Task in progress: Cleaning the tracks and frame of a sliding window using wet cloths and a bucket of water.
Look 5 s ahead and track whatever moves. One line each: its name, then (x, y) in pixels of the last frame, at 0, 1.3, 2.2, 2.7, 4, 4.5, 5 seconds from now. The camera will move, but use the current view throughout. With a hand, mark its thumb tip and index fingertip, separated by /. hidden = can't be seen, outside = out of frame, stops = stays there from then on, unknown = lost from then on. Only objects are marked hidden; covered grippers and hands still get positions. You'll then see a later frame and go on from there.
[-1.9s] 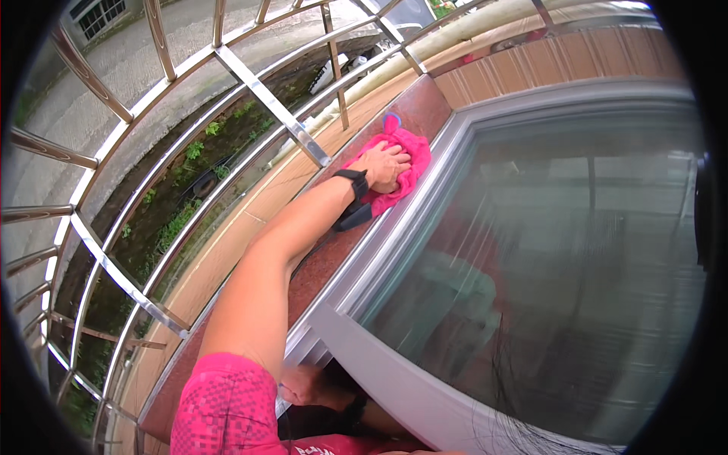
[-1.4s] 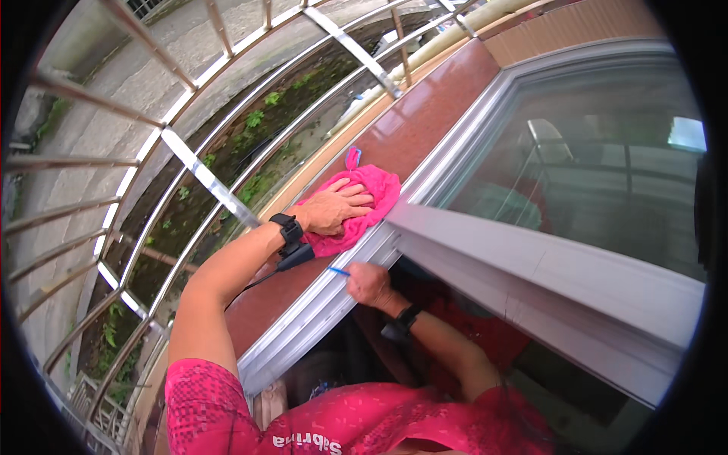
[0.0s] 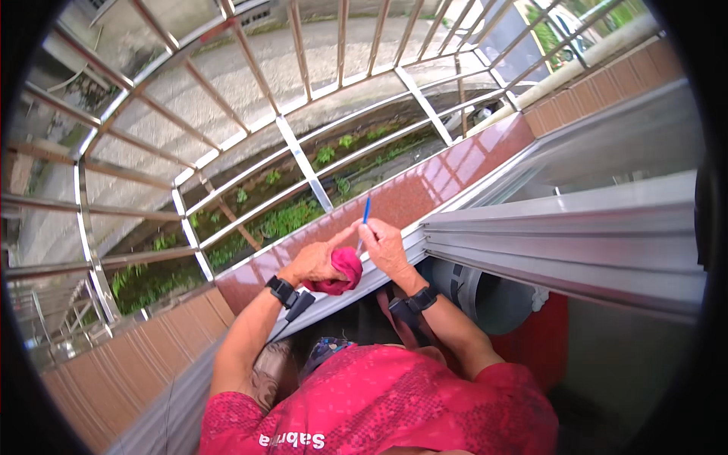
pink cloth: (341, 271) (351, 243) (202, 307) (96, 368) hidden hidden hidden
small blue-handled brush: (365, 222) (361, 214) (193, 273) (99, 364) hidden hidden hidden
left hand: (349, 276)/(351, 232) (340, 257)/(326, 229) (241, 374)/(229, 371) outside (155, 439)/(141, 439) stops
right hand: (361, 229)/(358, 229) (358, 244)/(361, 214) (202, 304)/(191, 296) (122, 381)/(87, 371) unknown

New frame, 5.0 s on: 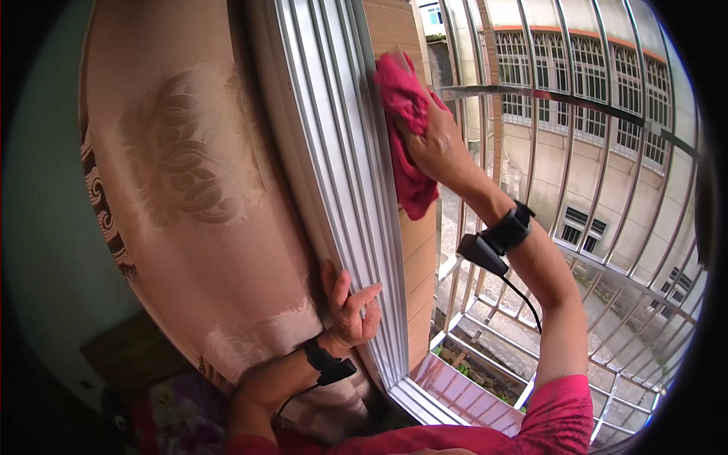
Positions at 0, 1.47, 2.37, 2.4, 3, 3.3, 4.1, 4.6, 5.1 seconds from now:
pink cloth: (407, 127) (447, 64) (433, 23) (436, 22) outside outside (401, 182) (417, 224) (400, 243)
small blue-handled brush: (405, 64) (476, 15) hidden hidden hidden hidden (394, 184) (421, 226) (409, 241)
left hand: (366, 302)/(376, 288) (366, 302)/(381, 292) (367, 303)/(380, 292) (367, 303)/(380, 293) (369, 306)/(382, 297) (371, 305)/(383, 297) (355, 310)/(359, 295) (355, 310)/(353, 292) (353, 305)/(357, 288)
right hand: (398, 114)/(403, 82) (440, 40)/(434, 35) (429, 4)/outside (432, 1)/outside outside outside (395, 205)/(399, 165) (412, 238)/(416, 207) (401, 249)/(406, 221)

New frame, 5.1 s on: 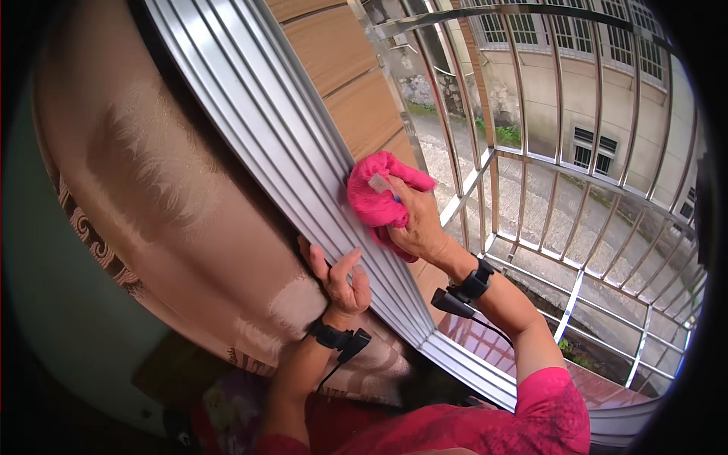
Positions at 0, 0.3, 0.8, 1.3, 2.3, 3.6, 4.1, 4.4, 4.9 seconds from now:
pink cloth: (380, 196) (423, 149) (428, 151) (425, 252) (407, 90) (400, 230) (441, 317) (388, 229) (444, 317)
small blue-handled brush: (389, 191) (442, 109) (437, 129) (450, 240) hidden (415, 218) (410, 213) (405, 209) hidden
left hand: (353, 268)/(351, 250) (356, 267)/(351, 249) (358, 273)/(353, 255) (351, 271)/(345, 252) (354, 276)/(349, 259) (349, 272)/(346, 255) (349, 276)/(348, 259) (344, 274)/(337, 254) (336, 274)/(331, 265)
right hand: (384, 202)/(381, 170) (416, 147)/(417, 123) (420, 155)/(417, 131) (423, 263)/(420, 240) (416, 85)/(410, 64) (414, 256)/(422, 222) (432, 319)/(438, 300) (408, 250)/(408, 222) (441, 319)/(451, 306)

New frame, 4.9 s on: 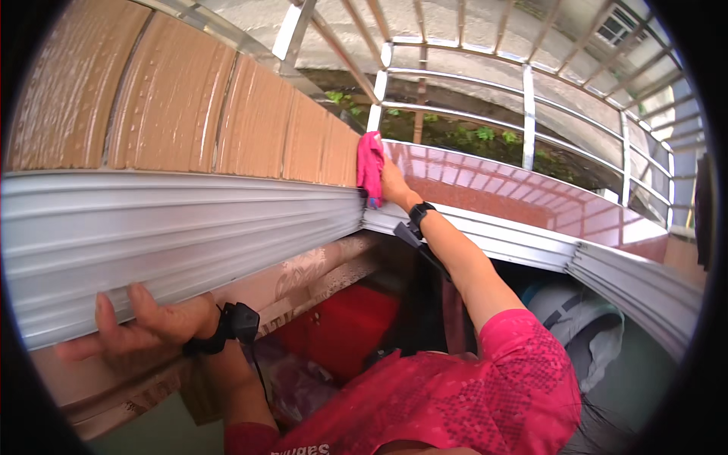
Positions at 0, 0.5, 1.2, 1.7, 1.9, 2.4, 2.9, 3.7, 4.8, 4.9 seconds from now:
pink cloth: (370, 166) (519, 287) (556, 340) stops
white cloth: (603, 347) (603, 347) (603, 347) (603, 347) (599, 343) (631, 411) (628, 416) (614, 241) (552, 290) (534, 284)
left hand: (135, 285)/(116, 281) (224, 308)/(212, 301) (555, 345)/(559, 344) (547, 339)/(549, 341) (562, 349)/(563, 350) (605, 402)/(633, 394) unknown
right hand: (368, 172)/(371, 151) (514, 300)/(524, 282) (561, 322)/(564, 316) (549, 336)/(555, 326) (581, 367)/(592, 357) unknown

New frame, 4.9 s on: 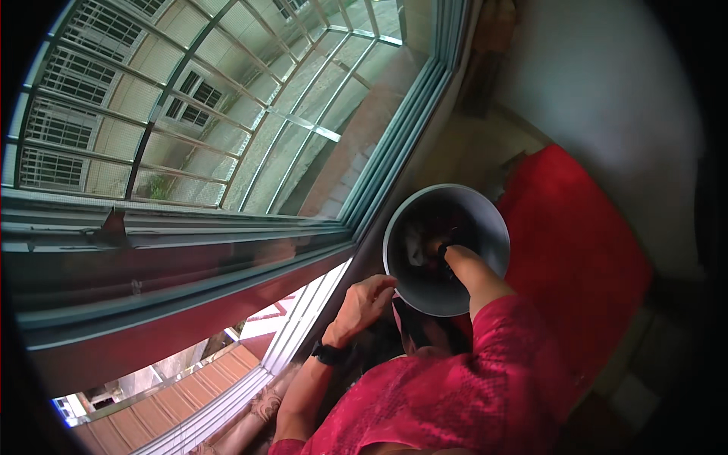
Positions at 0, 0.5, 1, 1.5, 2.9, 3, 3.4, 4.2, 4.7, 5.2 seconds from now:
white cloth: (414, 248) (444, 247) (449, 243) (449, 248) (459, 255) (454, 257) (445, 262) (450, 253) (456, 256) (459, 251)
left hand: (392, 289)/(395, 280) (426, 257)/(423, 227) (439, 256)/(433, 250) (438, 257)/(436, 250) (438, 225)/(445, 231) (439, 224)/(446, 234) (448, 236)/(453, 241) (440, 217)/(443, 226) (461, 232)/(453, 240) (457, 252)/(448, 234)
right hand: (421, 251)/(420, 245) (454, 257)/(449, 248) (463, 245)/(462, 233) (473, 255)/(470, 231) (479, 248)/(467, 241) (476, 239)/(463, 238) (459, 238)/(441, 238) (453, 245)/(456, 239) (468, 232)/(457, 234) (481, 230)/(465, 228)

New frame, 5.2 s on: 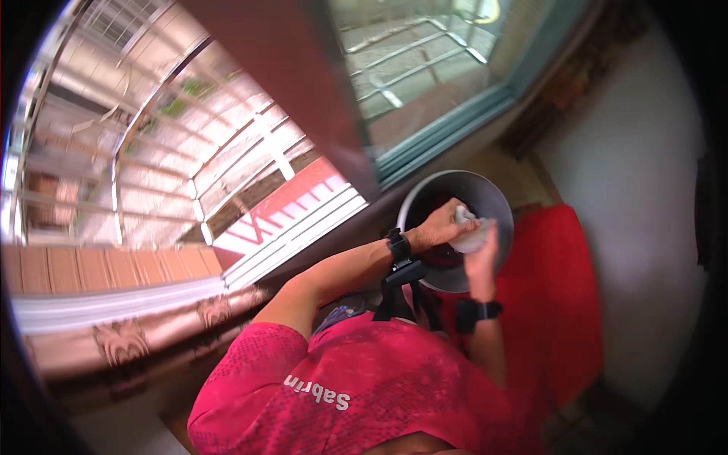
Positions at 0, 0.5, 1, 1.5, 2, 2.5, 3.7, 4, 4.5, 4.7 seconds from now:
white cloth: (471, 231) (321, 237) (257, 234) (253, 227) (307, 209) (267, 246) (323, 221) (268, 257) (346, 213) (357, 204)
left hand: (471, 229)/(466, 214) (288, 234)/(284, 226) (246, 262)/(233, 249) (233, 258)/(221, 233) (304, 254)/(291, 232) (259, 280)/(242, 270) (312, 258)/(305, 248) (258, 292)/(246, 283) (346, 270)/(346, 251) (310, 267)/(302, 251)
right hand: (493, 225)/(480, 218) (355, 231)/(355, 213) (294, 201)/(282, 189) (299, 178)/(306, 153) (342, 232)/(348, 210) (275, 276)/(275, 254) (347, 219)/(352, 215) (276, 278)/(277, 272) (364, 226)/(361, 219) (365, 227)/(367, 219)

